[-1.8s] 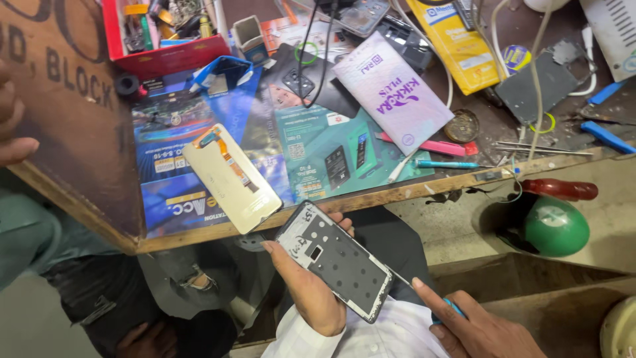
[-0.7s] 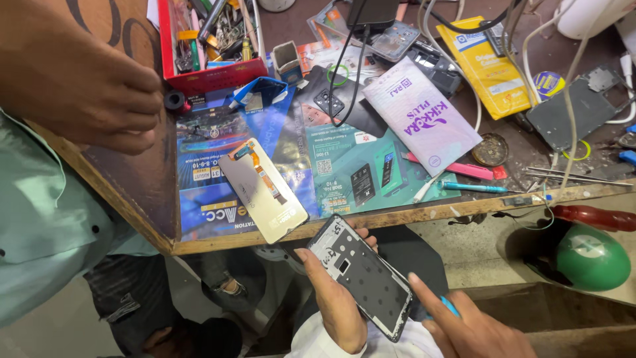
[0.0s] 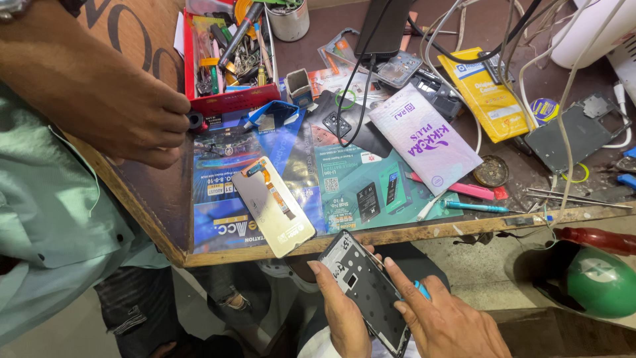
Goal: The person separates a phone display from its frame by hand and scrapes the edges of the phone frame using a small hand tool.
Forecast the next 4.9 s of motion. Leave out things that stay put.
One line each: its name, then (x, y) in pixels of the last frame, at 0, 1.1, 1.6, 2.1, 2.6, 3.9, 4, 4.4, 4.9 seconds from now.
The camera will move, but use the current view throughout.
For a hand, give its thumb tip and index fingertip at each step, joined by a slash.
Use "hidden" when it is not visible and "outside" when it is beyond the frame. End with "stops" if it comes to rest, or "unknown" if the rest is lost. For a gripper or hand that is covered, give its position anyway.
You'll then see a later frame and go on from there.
blue-handled scraping tool: (420, 290) (420, 290) (418, 288) (419, 289) (415, 290) (441, 303) (453, 313) outside outside
left hand: (314, 263)/(360, 246) (321, 261)/(363, 252) (316, 259)/(362, 247) (315, 258)/(361, 248) (314, 261)/(358, 242) (310, 257)/(362, 241) (308, 252)/(364, 235) (303, 250)/(359, 230) (300, 253)/(349, 227)
right hand: (401, 311)/(388, 259) (400, 311)/(387, 257) (397, 305)/(386, 255) (399, 309)/(389, 260) (396, 309)/(386, 257) (422, 326)/(410, 269) (433, 337)/(421, 275) outside/(465, 328) outside/(448, 339)

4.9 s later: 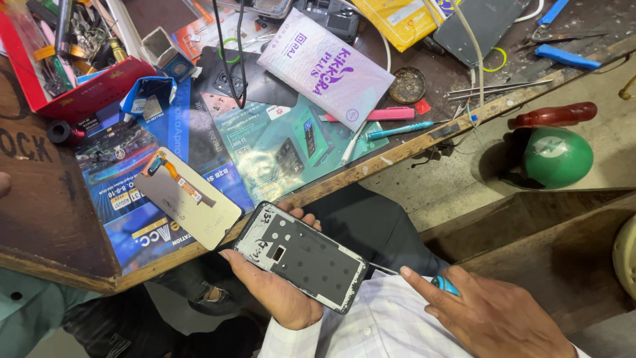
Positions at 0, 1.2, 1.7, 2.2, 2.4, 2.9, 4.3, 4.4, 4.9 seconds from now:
black and silver phone frame: (301, 257) (305, 259) (310, 267) (316, 270) (311, 262) (315, 263) (324, 265) (324, 267) (304, 297)
blue-handled scraping tool: (444, 285) (410, 262) (393, 250) (384, 240) (415, 260) (412, 267) (376, 240) (375, 240) (417, 235)
left hand: (219, 254)/(273, 205) (225, 251)/(281, 208) (230, 256)/(288, 214) (240, 251)/(300, 216) (233, 256)/(288, 213) (242, 263)/(287, 219) (255, 260)/(299, 224) (255, 261)/(299, 227) (251, 244)/(322, 245)
right hand: (436, 322)/(413, 274) (405, 286)/(366, 242) (390, 272)/(349, 230) (377, 269)/(352, 225) (405, 288)/(376, 236) (400, 294)/(382, 248) (364, 267)/(344, 222) (368, 267)/(340, 218) (419, 268)/(382, 225)

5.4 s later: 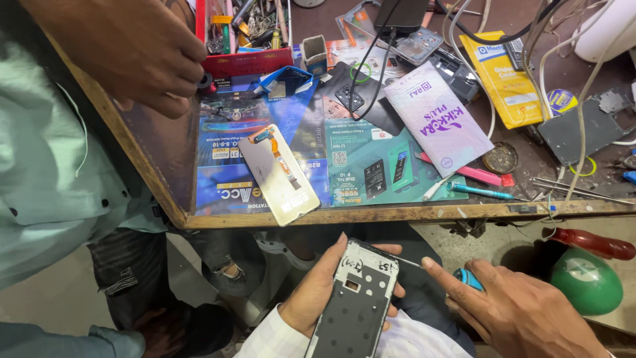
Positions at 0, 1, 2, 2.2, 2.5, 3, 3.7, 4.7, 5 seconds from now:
black and silver phone frame: (354, 305) (372, 297) (390, 276) (384, 279) (382, 280) (380, 281) (379, 282) (374, 276) (374, 294)
blue-handled scraping tool: (467, 279) (448, 308) (449, 328) (451, 312) (450, 312) (465, 318) (464, 316) (449, 314) (455, 300)
left hand: (341, 231)/(397, 247) (352, 250)/(403, 256) (389, 302)/(396, 247) (389, 308)/(389, 249) (389, 311)/(387, 248) (389, 314)/(383, 248) (388, 313)/(383, 249) (382, 305)/(377, 245) (319, 236)/(374, 224)
right hand: (469, 318)/(434, 264) (437, 330)/(424, 281) outside/(419, 304) (439, 348)/(421, 296) (435, 349)/(418, 297) (456, 351)/(432, 298) (451, 346)/(432, 295) (437, 351)/(416, 303) (438, 312)/(430, 265)

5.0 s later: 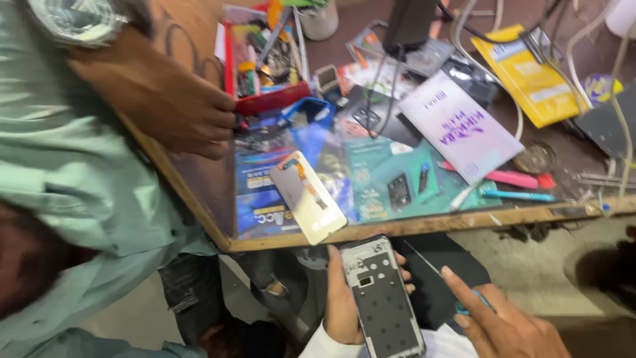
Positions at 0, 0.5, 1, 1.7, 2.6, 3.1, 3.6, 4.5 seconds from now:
black and silver phone frame: (382, 301) (378, 306) (389, 315) (391, 312) (398, 316) (420, 328) (382, 270) (346, 256)
blue-handled scraping tool: (473, 302) (504, 290) (504, 284) (504, 284) (499, 284) (489, 277) (482, 276) (484, 296)
left hand: (323, 247)/(378, 230) (347, 237)/(403, 236) (371, 242)/(426, 255) (369, 239)/(424, 251) (377, 244)/(432, 258) (402, 243)/(474, 281) (343, 261)/(351, 206) (283, 250)/(330, 207)
right hand: (457, 315)/(443, 267) (488, 314)/(472, 265) (498, 317)/(466, 266) (498, 313)/(468, 266) (490, 316)/(460, 267) (473, 305)/(459, 243) (447, 272)/(450, 243) (469, 324)/(450, 276)

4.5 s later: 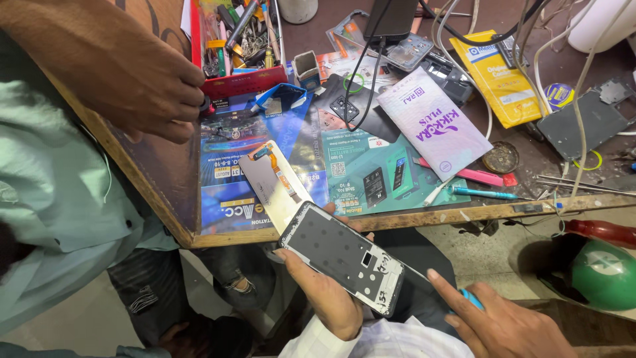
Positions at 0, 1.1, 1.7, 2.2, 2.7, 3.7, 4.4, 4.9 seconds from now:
black and silver phone frame: (343, 259) (357, 267) (373, 280) (366, 277) (372, 280) (340, 255) (335, 255) (332, 252)
blue-handled scraping tool: (468, 300) (444, 293) (437, 281) (447, 297) (436, 278) (470, 318) (461, 309) (458, 305)
left hand: (276, 251)/(326, 207) (295, 252)/(334, 214) (312, 255)/(360, 228) (303, 248)/(359, 226) (309, 244)/(371, 225) (272, 240)/(332, 205) (270, 236)/(330, 203) (265, 238)/(324, 200)
right hand: (453, 327)/(436, 281) (426, 319)/(409, 262) (418, 304)/(404, 249) (426, 323)/(420, 271) (414, 302)/(402, 244) (454, 351)/(438, 295) (444, 341)/(430, 283) (443, 338)/(428, 279)

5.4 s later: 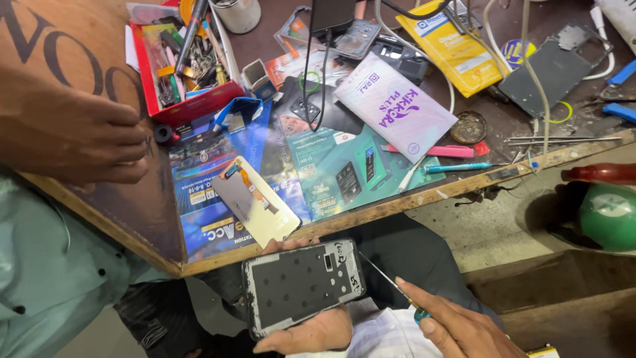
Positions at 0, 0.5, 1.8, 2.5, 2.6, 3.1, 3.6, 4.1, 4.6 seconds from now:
black and silver phone frame: (304, 286) (318, 294) (315, 292) (304, 281) (305, 282) (314, 294) (313, 293) (320, 273) (336, 281)
blue-handled scraping tool: (422, 315) (416, 315) (414, 312) (420, 311) (419, 313) (416, 314) (412, 312) (438, 294) (439, 286)
left hand: (261, 289)/(282, 248) (284, 276)/(288, 259) (273, 319)/(283, 250) (263, 305)/(278, 250) (262, 299)/(279, 250) (265, 279)/(284, 253) (273, 339)/(280, 253) (249, 288)/(293, 224) (266, 272)/(318, 225)
right hand: (426, 317)/(410, 284) (419, 305)/(396, 281) (415, 309)/(401, 276) (428, 310)/(411, 283) (429, 312)/(410, 283) (420, 316)/(404, 283) (415, 310)/(399, 275) (427, 317)/(411, 272) (425, 312)/(409, 265)

